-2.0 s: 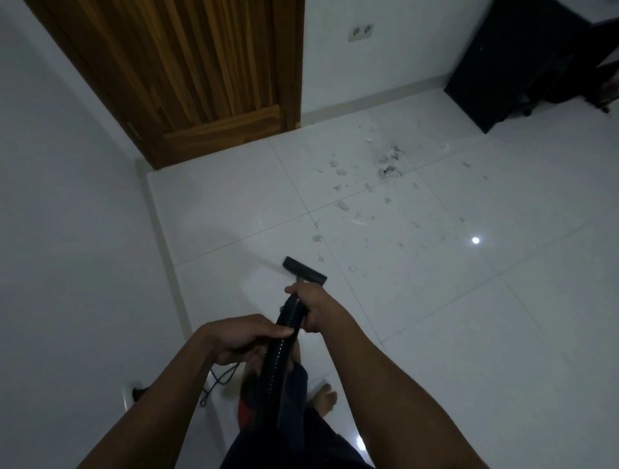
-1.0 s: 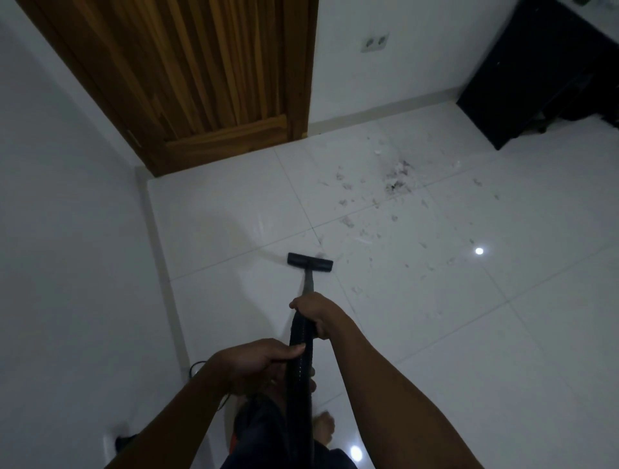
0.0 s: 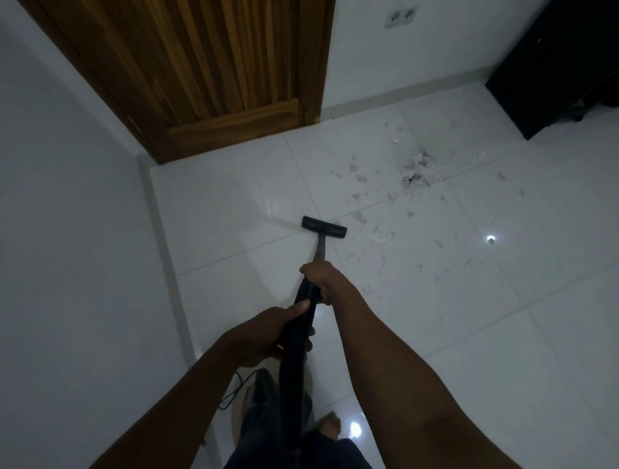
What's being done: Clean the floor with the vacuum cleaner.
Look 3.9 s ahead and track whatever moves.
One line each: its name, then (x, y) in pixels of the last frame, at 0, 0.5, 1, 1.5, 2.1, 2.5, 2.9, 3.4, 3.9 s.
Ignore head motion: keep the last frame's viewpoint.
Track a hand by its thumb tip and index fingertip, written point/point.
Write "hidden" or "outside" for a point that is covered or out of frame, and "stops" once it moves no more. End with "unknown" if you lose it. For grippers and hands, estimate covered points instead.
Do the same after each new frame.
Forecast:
vacuum cleaner with black hose and floor nozzle: (309, 291) (316, 264) (307, 270) (315, 326) (355, 429) (378, 417) (406, 375) (435, 355) (428, 342)
left hand: (310, 300)/(316, 331) (301, 304)/(316, 340) (299, 306)/(310, 340) (314, 355)/(307, 387) outside (382, 438)/outside (408, 389)/(394, 426) (443, 358)/(424, 391) (435, 366)/(422, 392)
right hand: (304, 273)/(305, 277) (310, 249)/(311, 254) (300, 248)/(301, 256) (321, 294)/(317, 294) (364, 395)/(355, 386) (391, 391)/(383, 381) (420, 357)/(412, 350) (448, 342)/(440, 340) (435, 321)/(426, 319)

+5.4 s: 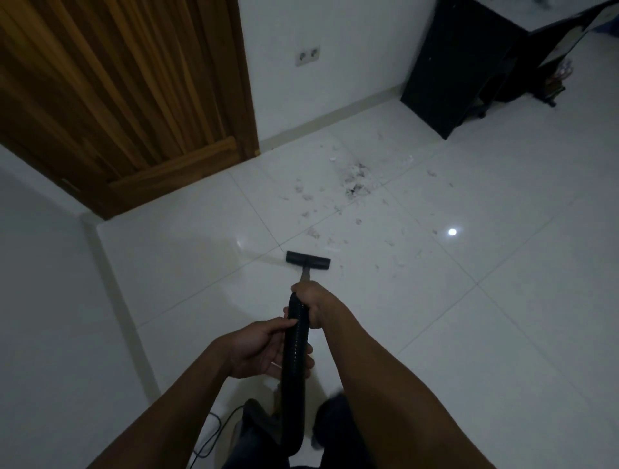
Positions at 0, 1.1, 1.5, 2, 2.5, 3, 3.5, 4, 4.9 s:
vacuum cleaner with black hose and floor nozzle: (298, 308) (321, 240) (318, 226) (301, 204) (272, 191) (255, 176) (255, 154) (263, 126) (242, 118)
left hand: (302, 321)/(312, 353) (322, 238)/(336, 268) (318, 222)/(332, 253) (299, 203)/(312, 230) (269, 190)/(284, 214) (249, 174)/(265, 198) (248, 146)/(262, 171) (258, 114)/(271, 132) (240, 107)/(246, 128)
right hand: (293, 291)/(292, 298) (317, 227)/(316, 228) (313, 214)/(311, 216) (295, 190)/(291, 194) (269, 179)/(265, 184) (250, 166)/(250, 171) (249, 146)/(250, 154) (260, 121)/(261, 127) (242, 114)/(242, 120)

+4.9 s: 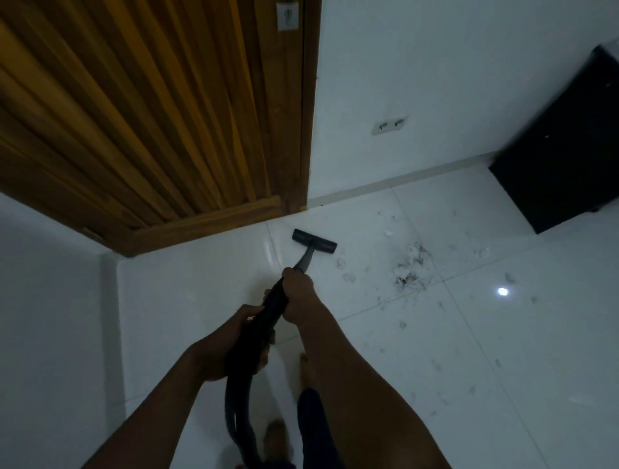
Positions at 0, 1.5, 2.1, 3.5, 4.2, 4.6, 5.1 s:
vacuum cleaner with black hose and floor nozzle: (277, 299) (320, 378) (343, 305) (318, 325) outside outside outside
left hand: (273, 311)/(274, 341) (315, 391)/(315, 436) (340, 309)/(347, 348) (312, 335)/(323, 359) outside outside outside
right hand: (280, 274)/(280, 277) (316, 344)/(316, 350) (342, 283)/(340, 287) (320, 300)/(317, 304) outside/(307, 459) outside outside

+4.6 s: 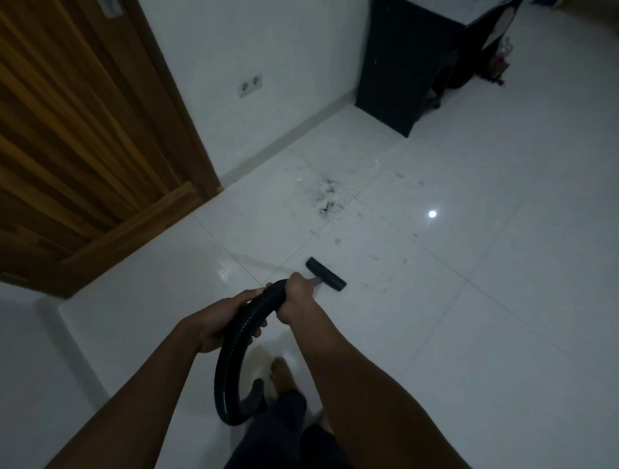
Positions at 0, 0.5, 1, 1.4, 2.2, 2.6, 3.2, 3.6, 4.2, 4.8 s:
vacuum cleaner with black hose and floor nozzle: (275, 295) (277, 352) (326, 353) (360, 359) (402, 332) (408, 302) (413, 268) (429, 237) (442, 212) (411, 225)
left hand: (270, 290)/(273, 317) (270, 368)/(271, 384) (320, 354)/(322, 380) (356, 355)/(352, 390) (400, 327)/(399, 367) (411, 294)/(410, 331) (415, 259)/(410, 293) (428, 227)/(429, 257) (440, 208)/(450, 230) (416, 224)/(410, 247)
right hand: (288, 278)/(285, 284) (288, 331)/(280, 331) (339, 332)/(335, 337) (369, 335)/(365, 338) (408, 313)/(404, 312) (415, 285)/(403, 287) (417, 253)/(408, 256) (433, 224)/(424, 227) (443, 201)/(438, 203) (413, 219)/(408, 218)

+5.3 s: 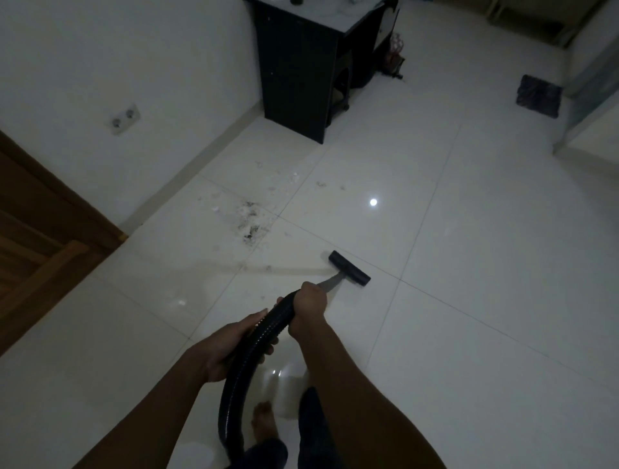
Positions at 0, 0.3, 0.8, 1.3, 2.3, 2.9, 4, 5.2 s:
vacuum cleaner with black hose and floor nozzle: (284, 309) (305, 327) (257, 349) (196, 376) (196, 339) (198, 302) (169, 261) (108, 229)
left hand: (269, 310)/(279, 340) (288, 328)/(298, 359) (238, 376)/(249, 392) (172, 402)/(193, 419) (180, 361)/(205, 371) (185, 321)/(208, 329) (157, 268)/(177, 282) (91, 224)/(117, 243)
right hand: (300, 287)/(297, 288) (316, 303)/(312, 307) (268, 321)/(267, 321) (197, 344)/(208, 337) (190, 316)/(189, 325) (188, 285)/(187, 288) (165, 248)/(165, 254) (102, 225)/(101, 225)

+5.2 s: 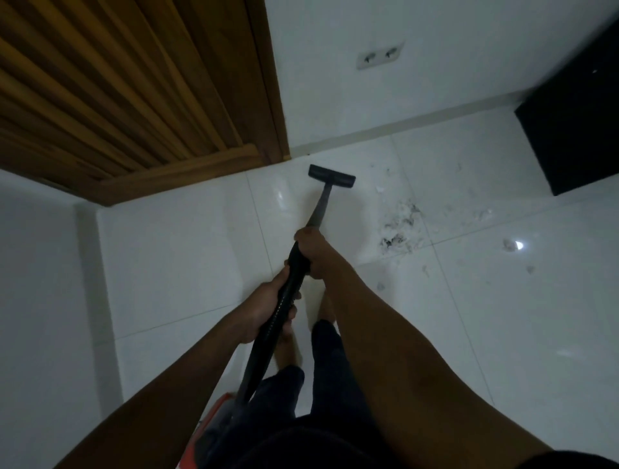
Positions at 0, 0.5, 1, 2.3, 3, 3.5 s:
vacuum cleaner with black hose and floor nozzle: (299, 260) (310, 229) (326, 221) (362, 199) (381, 191) (390, 190)
left hand: (291, 263)/(300, 300) (293, 232)/(295, 270) (311, 218)/(310, 255) (353, 196)/(348, 230) (366, 193)/(367, 220) (384, 182)/(375, 215)
right hand: (294, 237)/(293, 235) (316, 212)/(314, 210) (331, 202)/(328, 199) (371, 187)/(371, 185) (389, 178)/(389, 177) (397, 179)/(396, 178)

